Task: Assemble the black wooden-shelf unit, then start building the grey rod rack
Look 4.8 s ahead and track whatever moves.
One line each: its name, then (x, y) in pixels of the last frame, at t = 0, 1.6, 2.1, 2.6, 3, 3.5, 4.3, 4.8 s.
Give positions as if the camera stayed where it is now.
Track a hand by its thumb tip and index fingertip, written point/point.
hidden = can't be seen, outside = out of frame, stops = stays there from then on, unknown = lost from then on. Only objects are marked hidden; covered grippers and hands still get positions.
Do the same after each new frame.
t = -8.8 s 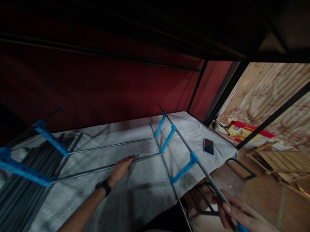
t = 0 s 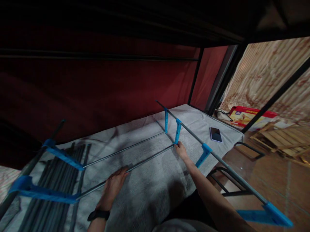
grey rack side frame with blue brackets and two cross rods: (48, 194) (46, 204) (41, 220) outside outside outside (58, 199) (61, 201)
grey ladder-like side frame with blue brackets: (194, 153) (203, 157) (209, 153) (208, 151) (206, 150) (215, 164) (213, 164) (213, 165)
left hand: (126, 173)/(129, 170) (133, 174)/(133, 174) (139, 181)/(139, 180) (147, 206)/(147, 207) (147, 208)/(146, 209) (136, 179)/(136, 177) (135, 171)/(133, 173) (135, 172)/(133, 175)
right hand: (176, 146)/(175, 144) (179, 148)/(177, 146) (184, 147)/(184, 149) (196, 162)/(197, 164) (195, 163)/(198, 168) (196, 175)/(195, 168) (181, 148)/(179, 146) (182, 148)/(180, 146)

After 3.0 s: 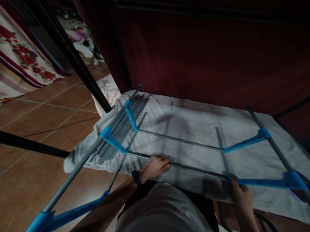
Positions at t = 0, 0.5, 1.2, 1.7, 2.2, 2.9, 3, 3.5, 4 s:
grey rack side frame with blue brackets and two cross rods: (115, 144) (117, 142) (132, 118) (133, 120) (131, 118) (114, 147) (114, 148) (114, 150) (116, 148)
grey ladder-like side frame with blue brackets: (264, 183) (270, 207) (260, 202) (258, 203) (261, 196) (265, 185) (267, 186) (270, 190) (274, 213)
left hand: (169, 166)/(167, 166) (172, 142)/(171, 141) (172, 137)/(169, 137) (171, 138)/(168, 138) (171, 138)/(169, 138) (160, 138)/(156, 139) stops
right hand: (232, 179)/(231, 185) (227, 189)/(231, 183) (225, 154)/(222, 150) (225, 155)/(223, 152) unknown

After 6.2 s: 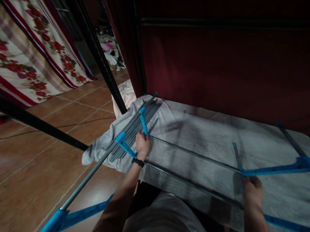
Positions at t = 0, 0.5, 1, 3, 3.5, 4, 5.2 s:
grey ladder-like side frame with blue brackets: (283, 216) (272, 194) (272, 206) hidden (278, 216) (299, 228) outside
grey metal rod: hidden hidden hidden hidden (200, 101) (201, 147) (203, 140)
right hand: (244, 176)/(247, 176) (241, 175)/(242, 176) (237, 174)/(240, 174) unknown

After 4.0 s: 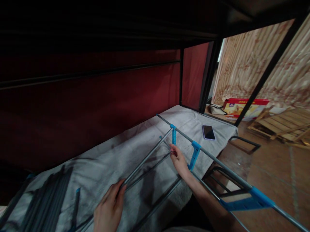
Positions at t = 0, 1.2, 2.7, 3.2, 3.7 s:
grey ladder-like side frame with blue brackets: (195, 160) (195, 155) hidden hidden (188, 157)
grey metal rod: (127, 180) (124, 172) (122, 170) (122, 168) (123, 165)
left hand: (125, 188)/(126, 181) (123, 180)/(124, 172) (125, 171)/(127, 168) (124, 167)/(126, 165) (124, 167)/(127, 164)
right hand: (171, 154)/(170, 146) (170, 143)/(170, 136) unknown

